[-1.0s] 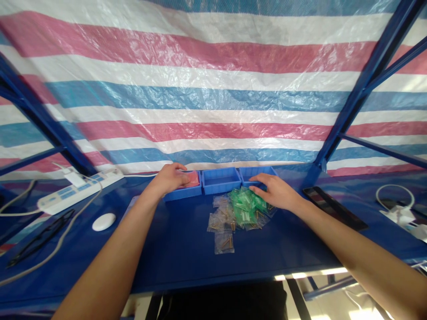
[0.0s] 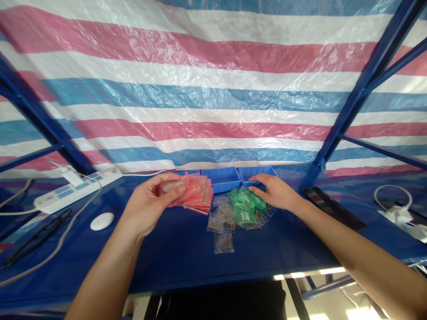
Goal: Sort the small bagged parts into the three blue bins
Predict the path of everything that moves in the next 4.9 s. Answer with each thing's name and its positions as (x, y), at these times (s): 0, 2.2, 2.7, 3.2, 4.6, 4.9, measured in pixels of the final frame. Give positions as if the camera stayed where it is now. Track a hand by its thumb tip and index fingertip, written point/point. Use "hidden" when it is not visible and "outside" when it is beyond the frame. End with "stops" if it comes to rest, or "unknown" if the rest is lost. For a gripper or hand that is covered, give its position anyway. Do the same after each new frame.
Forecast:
stack of pink bags: (189, 192) (175, 213) stops
small green parts bag: hidden hidden (247, 197) (246, 198) (234, 190) (237, 188)
right hand: (252, 187)/(249, 182) (247, 191)/(242, 182) (245, 209)/(238, 194) (245, 212)/(238, 195) (234, 198)/(234, 190) (238, 191)/(238, 176)

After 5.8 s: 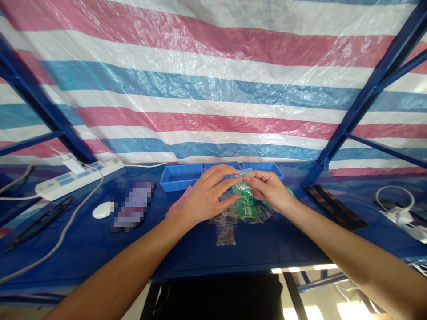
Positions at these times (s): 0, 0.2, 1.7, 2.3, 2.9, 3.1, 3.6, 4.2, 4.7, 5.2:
small green parts bag: (242, 182) (243, 185) (235, 179) (232, 174) (211, 172) (215, 173) (218, 177) hidden hidden hidden
small clear parts bag: hidden hidden hidden hidden hidden hidden hidden hidden (229, 204) (234, 183)
left hand: (238, 195)/(245, 182) (231, 188)/(241, 183) (232, 184)/(235, 168) (229, 178)/(230, 169) (219, 175)/(217, 168) (221, 178)/(218, 168) (220, 178)/(218, 176) (223, 177)/(225, 176) (225, 179)/(227, 179) (234, 188)/(237, 171)
right hand: (246, 178)/(250, 187) (248, 175)/(252, 187) (242, 186)/(241, 181) (252, 169)/(242, 175) (246, 176)/(239, 181) (245, 178)/(238, 182) (235, 208)/(229, 205) (234, 204)/(225, 207) (232, 220)/(233, 214) (242, 182)/(242, 185)

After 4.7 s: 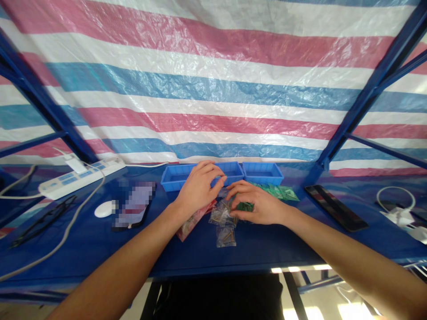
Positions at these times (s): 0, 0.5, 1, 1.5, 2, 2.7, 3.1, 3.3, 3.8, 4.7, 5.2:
small clear parts bag: (228, 204) (234, 183) (234, 182) (235, 182) (236, 184) (238, 179) (236, 178) (238, 176) (235, 181) hidden hidden
left hand: (225, 178)/(227, 178) (234, 187)/(237, 171) (237, 192)/(241, 172) (232, 185)/(235, 182) (233, 184)/(235, 185) (233, 185)/(236, 181) (235, 188)/(238, 174) (237, 193)/(243, 182) (234, 184)/(237, 178) (232, 189)/(236, 183) (232, 190)/(235, 184)
right hand: (232, 219)/(232, 214) (242, 182)/(242, 184) (241, 186)/(240, 174) (242, 184)/(238, 183) (239, 187)/(237, 187) (245, 176)/(241, 177) (241, 183)/(240, 187) (244, 178)/(246, 185) (240, 187)/(237, 178) (251, 177)/(249, 174) (248, 196)/(242, 193)

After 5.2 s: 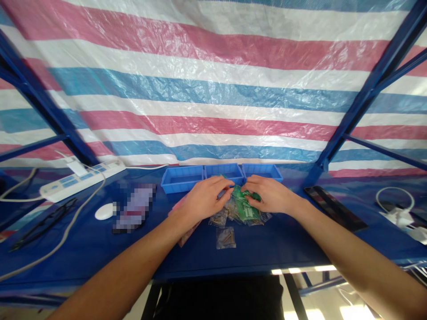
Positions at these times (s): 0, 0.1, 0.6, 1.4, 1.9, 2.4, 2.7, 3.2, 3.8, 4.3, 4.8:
small green parts bag: (250, 196) (250, 195) (254, 190) (235, 187) (237, 191) (235, 185) (240, 183) (238, 182) (238, 183) (233, 179) (240, 184)
left hand: (232, 191)/(235, 186) (232, 192)/(235, 186) (232, 192)/(236, 185) (235, 194)/(237, 174) (231, 199)/(238, 184) (234, 192)/(238, 173) (238, 198)/(246, 184) (233, 186)/(236, 175) (231, 190)/(243, 185) (234, 186)/(235, 172) (234, 192)/(242, 183)
right hand: (248, 198)/(242, 195) (249, 198)/(244, 196) (247, 190)/(251, 191) (242, 193)/(240, 183) (241, 197)/(238, 190) (241, 192)/(242, 186) (246, 182)/(243, 167) (242, 186)/(243, 190) (244, 184)/(247, 191) (243, 185)/(241, 186) (247, 176)/(250, 187)

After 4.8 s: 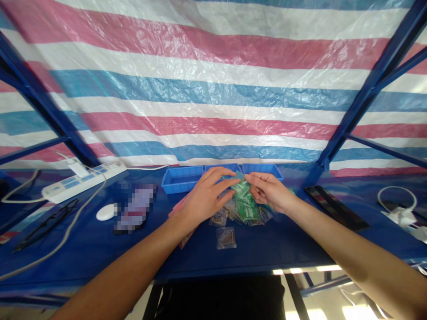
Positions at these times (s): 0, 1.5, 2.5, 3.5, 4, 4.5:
small green parts bag: (240, 184) (217, 178) stops
black phone: (328, 202) (325, 201) (306, 184) (298, 180) stops
left hand: (234, 193)/(242, 184) (219, 183)/(217, 177) (220, 185)/(217, 179) (209, 183)/(219, 178) stops
right hand: (247, 177)/(250, 188) (313, 194)/(316, 183) (290, 178)/(294, 160) (285, 172)/(292, 158) (271, 185)/(273, 185) (268, 224)/(260, 212)

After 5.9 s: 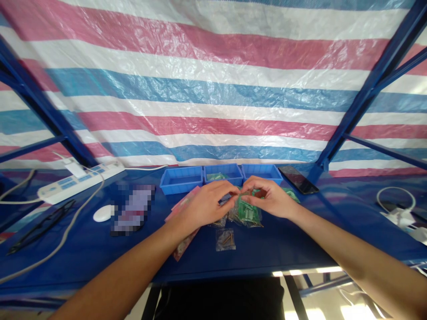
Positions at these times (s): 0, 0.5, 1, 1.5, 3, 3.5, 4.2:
small clear parts bag: (240, 193) (245, 198) (245, 200) hidden hidden hidden hidden
small clear parts bag: (230, 197) (229, 204) (230, 207) (230, 197) (227, 188) (238, 190) hidden
left hand: (235, 199)/(240, 196) (234, 205)/(240, 200) (233, 208)/(240, 202) (228, 200)/(238, 191) (234, 188)/(231, 176) (241, 196)/(242, 184) (239, 206)/(244, 198)
right hand: (243, 200)/(242, 196) (242, 205)/(242, 201) (241, 207)/(243, 204) (249, 185)/(253, 174) (261, 176)/(261, 160) (247, 193)/(245, 190) (256, 177)/(255, 172)

